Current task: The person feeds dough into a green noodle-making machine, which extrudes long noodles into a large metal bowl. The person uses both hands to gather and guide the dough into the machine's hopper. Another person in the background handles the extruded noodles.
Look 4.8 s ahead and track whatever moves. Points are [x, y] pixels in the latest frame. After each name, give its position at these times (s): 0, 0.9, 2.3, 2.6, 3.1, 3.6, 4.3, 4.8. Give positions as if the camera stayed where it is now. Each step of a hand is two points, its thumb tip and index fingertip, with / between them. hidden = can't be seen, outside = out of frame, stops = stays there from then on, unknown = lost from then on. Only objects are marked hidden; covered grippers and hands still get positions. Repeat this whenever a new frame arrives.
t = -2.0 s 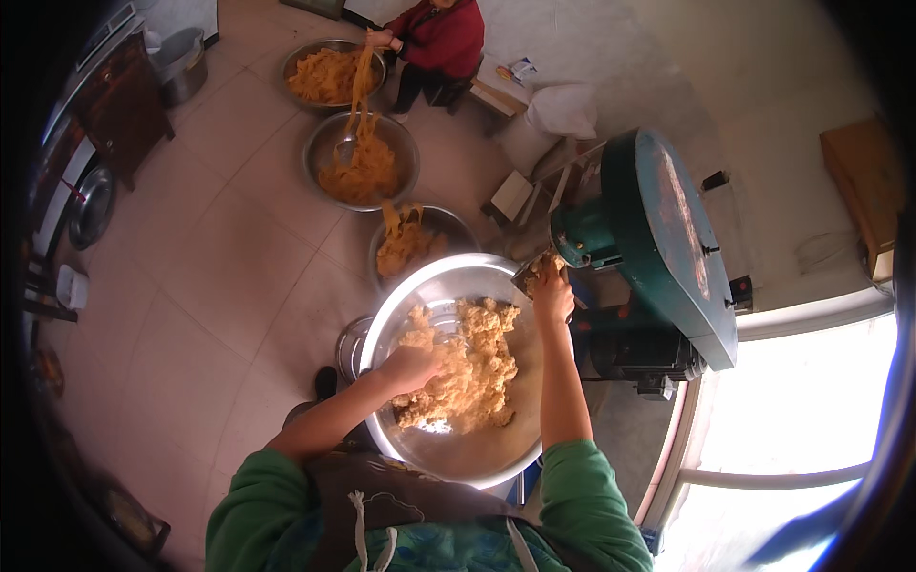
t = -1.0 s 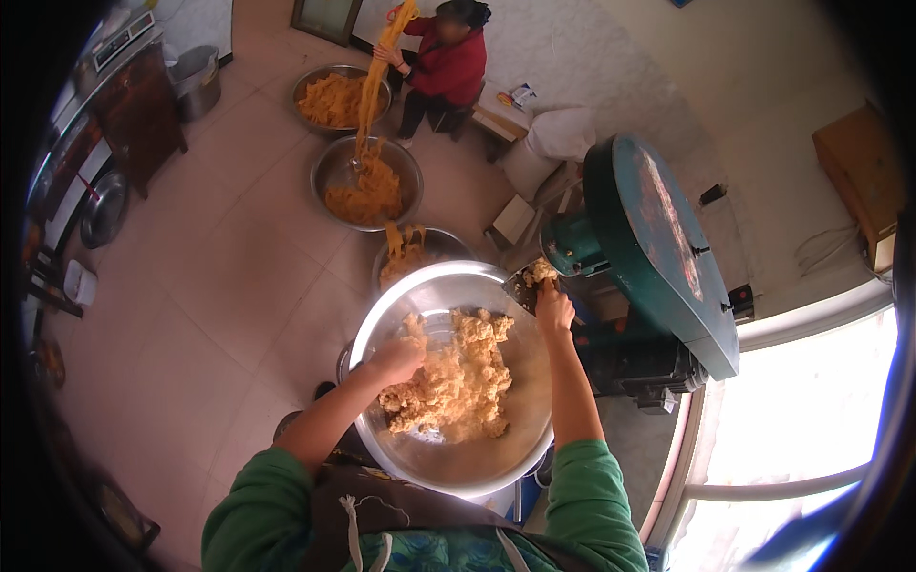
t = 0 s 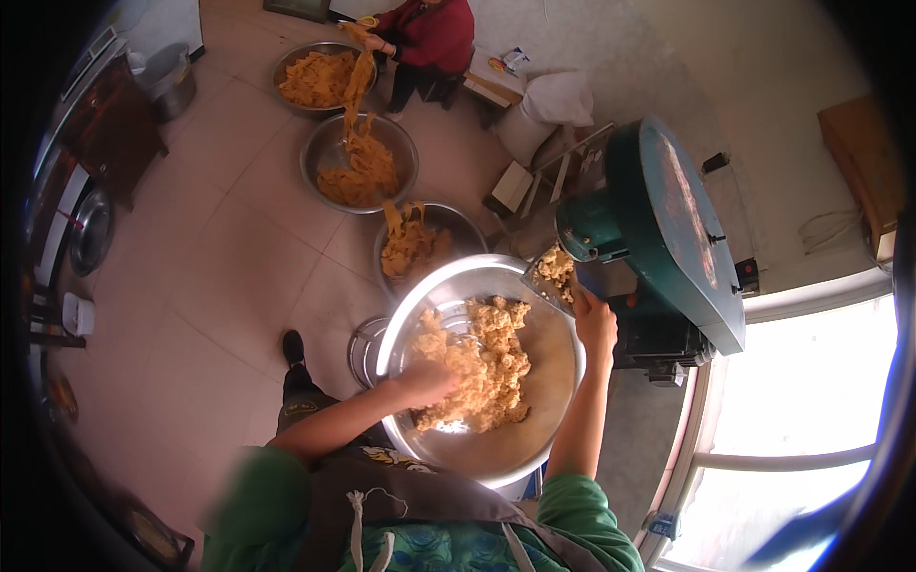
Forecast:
short wooden stick: [577, 290] [567, 282] [571, 275] [570, 275] [567, 264] [573, 276] [569, 274] [471, 235]
left hand: [444, 389]/[438, 389] [309, 326]/[309, 325] [249, 364]/[248, 367] [255, 360]/[254, 362] [250, 352]/[249, 354] [238, 339]/[238, 339] [222, 343]/[221, 344] [250, 240]/[257, 248]
right hand: [577, 293]/[584, 287] [563, 285]/[567, 280] [567, 282]/[573, 278] [562, 279]/[569, 273] [563, 274]/[570, 263] [570, 280]/[574, 276] [567, 278]/[575, 279] [468, 245]/[465, 247]

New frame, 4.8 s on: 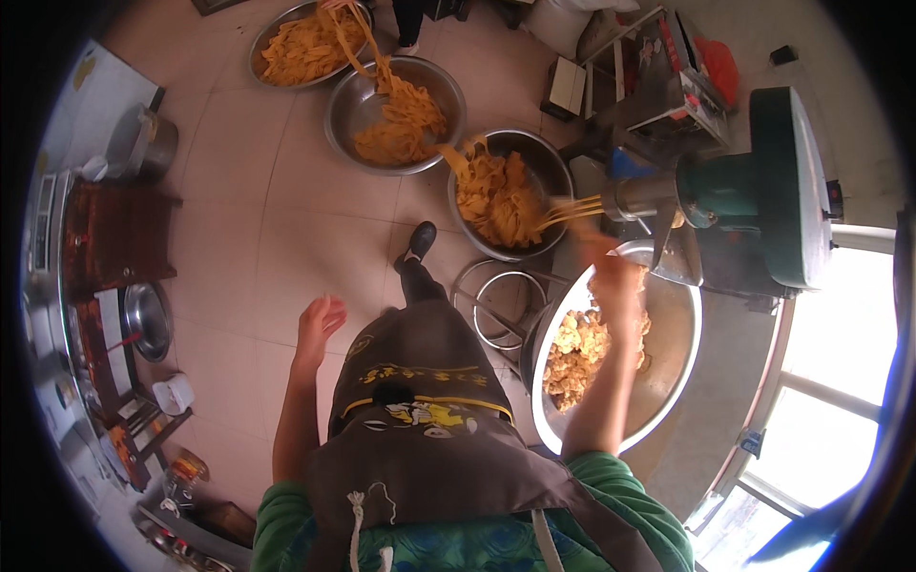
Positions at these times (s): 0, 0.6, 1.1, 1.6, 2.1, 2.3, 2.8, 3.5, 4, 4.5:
short wooden stick: [587, 235] [350, 275] [371, 263] [368, 255] [374, 262] [368, 273] [365, 284] [353, 330] [520, 368] [661, 382]
pile of flat yellow noodles: [501, 197] [501, 197] [501, 195] [508, 175] stops
handful of crumbly yellow dough: hidden hidden hidden hidden hidden hidden hidden [623, 289] [623, 289] [599, 275]
left hand: [325, 297]/[335, 295] [352, 241]/[354, 253] [376, 246]/[375, 253] [374, 239]/[373, 245] [375, 247]/[375, 252] [368, 257]/[368, 263] [368, 267]/[367, 273] [361, 285]/[361, 288] [528, 301]/[535, 321] [601, 326]/[615, 269]
right hand: [587, 251]/[582, 249] [461, 236]/[466, 245] [504, 217]/[504, 206] [547, 200]/[543, 189] [476, 244]/[475, 243] [470, 245]/[474, 247] [475, 244]/[477, 245] [400, 254]/[398, 248] [609, 357]/[641, 348] [657, 396]/[659, 389]

